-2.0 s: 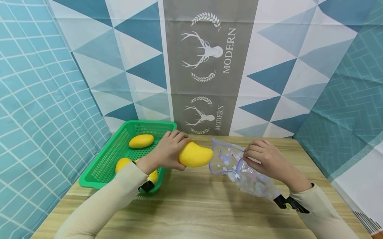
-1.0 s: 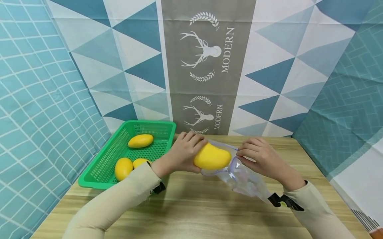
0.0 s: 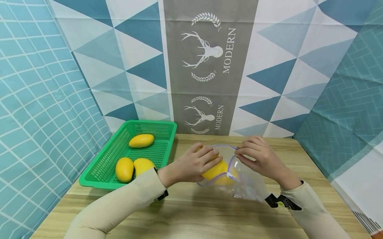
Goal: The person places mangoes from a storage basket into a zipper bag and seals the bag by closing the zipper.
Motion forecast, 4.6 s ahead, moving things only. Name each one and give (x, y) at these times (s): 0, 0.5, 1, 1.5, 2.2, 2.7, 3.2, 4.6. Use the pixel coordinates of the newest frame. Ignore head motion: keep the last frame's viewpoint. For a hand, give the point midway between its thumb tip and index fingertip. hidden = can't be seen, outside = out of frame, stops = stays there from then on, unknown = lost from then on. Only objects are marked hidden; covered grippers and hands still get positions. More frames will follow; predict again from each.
large curved yellow mango: (218, 171) (216, 176) (213, 173) (215, 175) (226, 177) stops
clear zipper bag with purple seal: (235, 175) (235, 179) (235, 178) (234, 178) (233, 173) (228, 168) (225, 164) (223, 162)
left hand: (211, 167) (208, 172) (207, 173) (204, 173) (202, 161) (199, 157) (200, 152) (203, 148)

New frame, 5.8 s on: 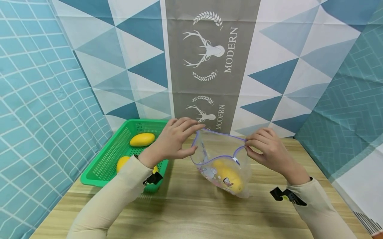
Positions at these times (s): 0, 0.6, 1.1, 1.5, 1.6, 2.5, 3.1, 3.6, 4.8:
left hand: (197, 137) (182, 125) (174, 122) (166, 120) (163, 120) (146, 125) (144, 129) (144, 135) (141, 141)

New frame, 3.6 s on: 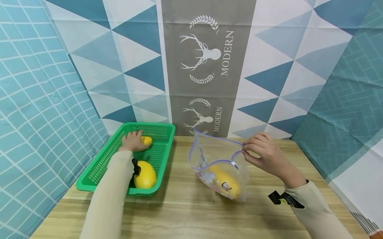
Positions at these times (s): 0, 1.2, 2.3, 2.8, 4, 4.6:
slim yellow mango: (141, 143) (141, 145) (141, 148) (143, 143) (155, 131) (162, 130)
left hand: (141, 138) (138, 144) (138, 148) (140, 142) (149, 133) (156, 131)

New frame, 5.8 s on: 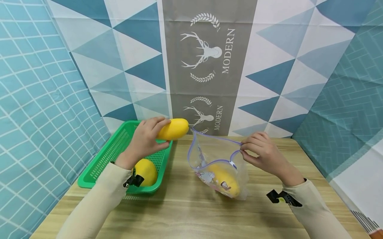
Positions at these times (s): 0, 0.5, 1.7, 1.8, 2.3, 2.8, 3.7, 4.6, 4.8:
slim yellow mango: (172, 129) (184, 138) (201, 154) (201, 155) (203, 161) (201, 164) (207, 169) (213, 174) (213, 174)
left hand: (166, 132) (176, 142) (196, 157) (197, 158) (199, 165) (196, 167) stops

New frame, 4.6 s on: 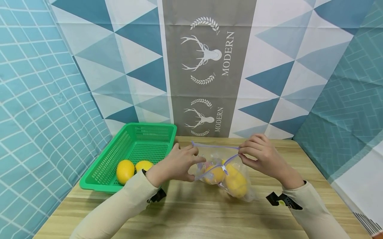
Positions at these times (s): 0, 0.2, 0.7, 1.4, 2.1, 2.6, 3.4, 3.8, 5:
left hand: (196, 171) (197, 171) (198, 171) (192, 170) (173, 167) (161, 167) (146, 170) (144, 172) (146, 173)

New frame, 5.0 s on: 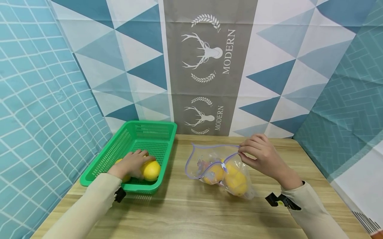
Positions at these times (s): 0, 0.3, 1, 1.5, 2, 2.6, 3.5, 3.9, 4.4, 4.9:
plump yellow mango: (148, 170) (148, 170) (148, 168) (149, 162) (146, 157) (145, 156) (159, 157) (170, 156) (182, 156) (191, 159)
left hand: (146, 171) (146, 171) (145, 169) (144, 163) (141, 160) (140, 158) (154, 159) (166, 159) (179, 159) (188, 163)

